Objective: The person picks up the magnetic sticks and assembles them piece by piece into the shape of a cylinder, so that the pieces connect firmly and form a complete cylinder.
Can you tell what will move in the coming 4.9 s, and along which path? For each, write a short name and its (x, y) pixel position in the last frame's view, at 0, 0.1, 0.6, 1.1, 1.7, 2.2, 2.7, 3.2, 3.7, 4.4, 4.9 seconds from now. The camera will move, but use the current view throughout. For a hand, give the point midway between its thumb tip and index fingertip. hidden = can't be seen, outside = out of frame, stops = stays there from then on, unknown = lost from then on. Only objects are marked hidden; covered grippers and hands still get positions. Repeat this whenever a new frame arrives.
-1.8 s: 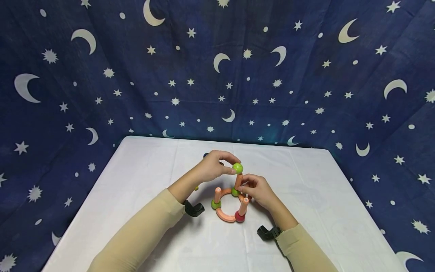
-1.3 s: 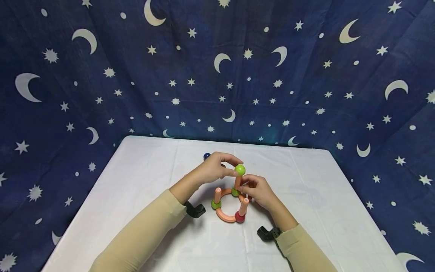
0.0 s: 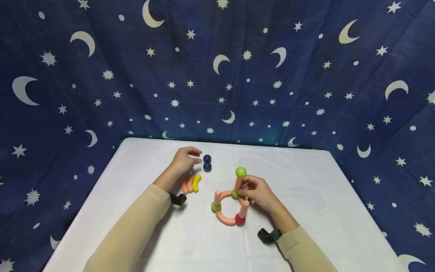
pink magnetic ring frame with upright sticks: (230, 207) (231, 207) (230, 207) (231, 211) (227, 218) (224, 221) (218, 222) stops
green magnetic ball: (241, 172) (241, 172) (242, 173) (248, 181) (251, 196) (250, 204) (244, 213) (240, 216) stops
blue magnetic ball: (207, 167) (207, 167) (207, 167) (207, 166) (207, 166) (206, 165) (207, 167) (211, 173) (216, 177) (218, 185) (219, 187)
left hand: (202, 157) (201, 157) (205, 163) (207, 165) (208, 166) (208, 164) (209, 167) (212, 172) (217, 176) (219, 186) (219, 187)
right hand: (238, 189) (238, 189) (239, 192) (244, 198) (246, 213) (245, 222) (238, 230) (236, 231) (229, 202) (218, 203) (219, 204)

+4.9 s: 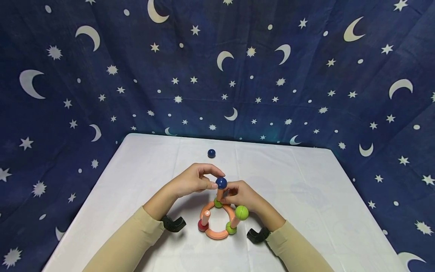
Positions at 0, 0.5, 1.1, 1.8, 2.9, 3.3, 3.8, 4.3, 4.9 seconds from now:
pink magnetic ring frame with upright sticks: (217, 218) (218, 219) (218, 219) (217, 218) (218, 219) (217, 219) (220, 214) (221, 211) (220, 210)
green magnetic ball: (242, 212) (242, 212) (242, 212) (242, 212) (242, 212) (242, 212) (246, 201) (259, 190) (248, 188)
blue magnetic ball: (221, 183) (222, 182) (222, 182) (222, 182) (222, 182) (222, 181) (218, 178) (213, 176) (211, 176)
left hand: (222, 183) (212, 176) (188, 176) (187, 179) (184, 183) (183, 184) (182, 181) (181, 179) (185, 178)
right hand: (221, 200) (221, 201) (220, 200) (221, 200) (240, 220) (232, 231) (236, 220) (235, 208) (235, 210)

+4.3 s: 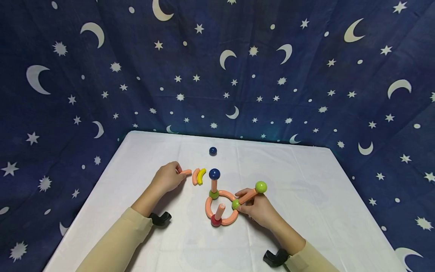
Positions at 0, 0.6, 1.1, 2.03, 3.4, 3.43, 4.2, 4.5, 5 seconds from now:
green magnetic ball: (261, 187) (250, 185) (243, 182) (234, 177) stops
blue magnetic ball: (215, 174) (214, 174) (212, 174) (205, 184) stops
curved pink magnetic stick: (184, 173) (187, 173) (187, 173) (204, 165) (219, 171) stops
left hand: (183, 176) (187, 176) (186, 176) (204, 166) (219, 173) stops
right hand: (237, 205) (237, 206) (238, 202) (231, 198) stops

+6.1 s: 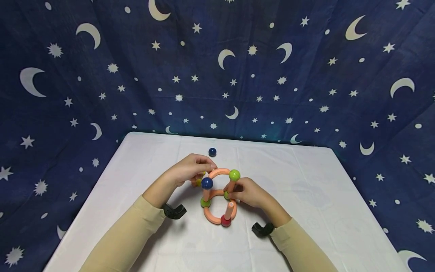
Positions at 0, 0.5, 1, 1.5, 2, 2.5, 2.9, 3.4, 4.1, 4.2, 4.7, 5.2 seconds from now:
pink magnetic ring frame with upright sticks: (220, 206) (223, 207) (224, 210) (223, 211) (225, 211) (226, 213) (225, 214) stops
green magnetic ball: (235, 175) (243, 180) (246, 184) (247, 188) (249, 190) (251, 194) (252, 197) (250, 200) stops
blue magnetic ball: (207, 183) (214, 180) (215, 182) (217, 183) (219, 183) stops
blue magnetic ball: (212, 152) (212, 152) (212, 152) (213, 152) (213, 153) (210, 152) (207, 156) (213, 183) (220, 210) stops
curved pink magnetic stick: (219, 172) (228, 172) (231, 175) (232, 177) (235, 178) (238, 180) stops
left hand: (216, 169) (209, 156) (210, 151) (214, 152) (214, 154) (212, 152) (209, 156) (214, 184) (222, 212) (221, 213) stops
right hand: (229, 197) (235, 203) (236, 208) (237, 209) (240, 211) (242, 215) (241, 218) (239, 222) stops

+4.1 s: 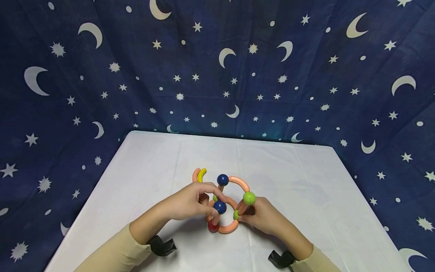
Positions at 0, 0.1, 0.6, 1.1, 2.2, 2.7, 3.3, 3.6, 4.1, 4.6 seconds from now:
left hand: (222, 210) (221, 210) (221, 213) (222, 213) (218, 207) (199, 181) (196, 175) (193, 179) (191, 181) (189, 179)

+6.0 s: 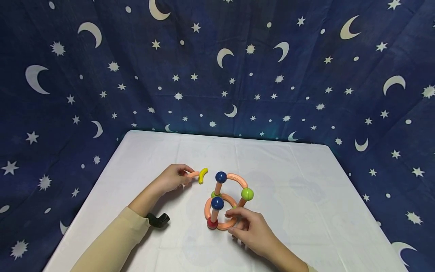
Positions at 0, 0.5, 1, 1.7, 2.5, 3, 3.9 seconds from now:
curved pink magnetic stick: (191, 175) (197, 179) (202, 184) (208, 185) stops
left hand: (194, 178) (199, 181) (205, 185) (210, 188) (213, 188) stops
right hand: (227, 225) (215, 222) (212, 225) stops

